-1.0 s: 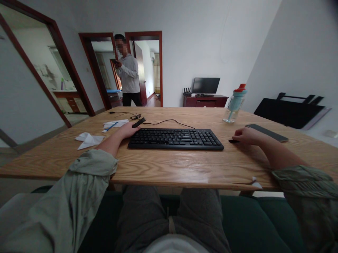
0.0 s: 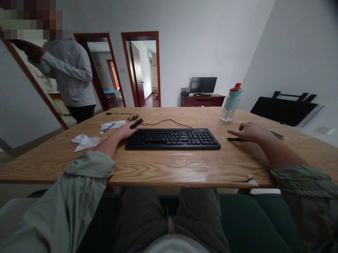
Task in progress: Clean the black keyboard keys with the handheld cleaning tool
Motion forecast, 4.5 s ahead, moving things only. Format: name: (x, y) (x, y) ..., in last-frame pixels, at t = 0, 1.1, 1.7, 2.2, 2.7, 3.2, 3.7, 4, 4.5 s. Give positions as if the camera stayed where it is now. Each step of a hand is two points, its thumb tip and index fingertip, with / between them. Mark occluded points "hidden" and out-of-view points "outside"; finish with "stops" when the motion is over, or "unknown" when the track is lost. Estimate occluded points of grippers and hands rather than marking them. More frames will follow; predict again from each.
black handheld cleaning tool: (136, 124) (158, 119) (169, 126) (165, 128) stops
left hand: (138, 129)/(138, 127) (158, 125)/(160, 123) (157, 134)/(159, 131) (154, 139)/(154, 135) (152, 139)/(152, 135) (150, 141)/(151, 141) (148, 141)/(149, 142) stops
right hand: (226, 132)/(236, 132) (152, 124)/(154, 123) (155, 129)/(158, 127) (151, 132)/(152, 136) (152, 133)/(155, 136) (153, 129)/(155, 134) (151, 130)/(155, 137) (152, 128)/(155, 134) (151, 129)/(154, 134)

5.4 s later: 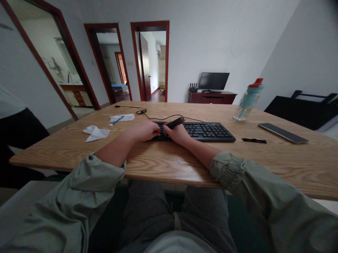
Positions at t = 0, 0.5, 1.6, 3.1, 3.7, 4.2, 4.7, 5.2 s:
black handheld cleaning tool: (174, 124) (175, 125) (174, 127) (173, 121) (161, 118) (157, 115) (147, 107) (149, 110)
left hand: (158, 134)/(157, 137) (156, 134)/(159, 135) (158, 136)/(157, 138) (166, 133)/(167, 131) (161, 127)/(159, 130) (157, 123)/(153, 126) (149, 116)/(145, 119) (151, 117)/(147, 121)
right hand: (164, 127)/(164, 132) (165, 130)/(163, 131) (164, 131)/(163, 132) (164, 130)/(161, 128) (163, 137)/(160, 135) (162, 136)/(157, 131) (161, 137)/(159, 135) (160, 139)/(159, 137)

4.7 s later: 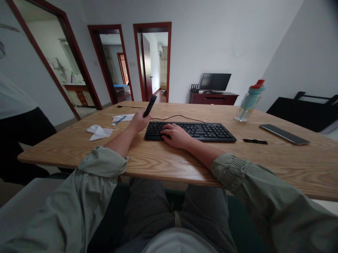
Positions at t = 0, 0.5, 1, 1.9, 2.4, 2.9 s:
black handheld cleaning tool: (149, 108) (151, 110) (152, 109) (154, 113) stops
right hand: (163, 137)/(160, 135) (162, 138)/(161, 137) (185, 129)/(180, 125) (254, 140)/(250, 138) (254, 145)/(249, 141) (256, 140)/(253, 136)

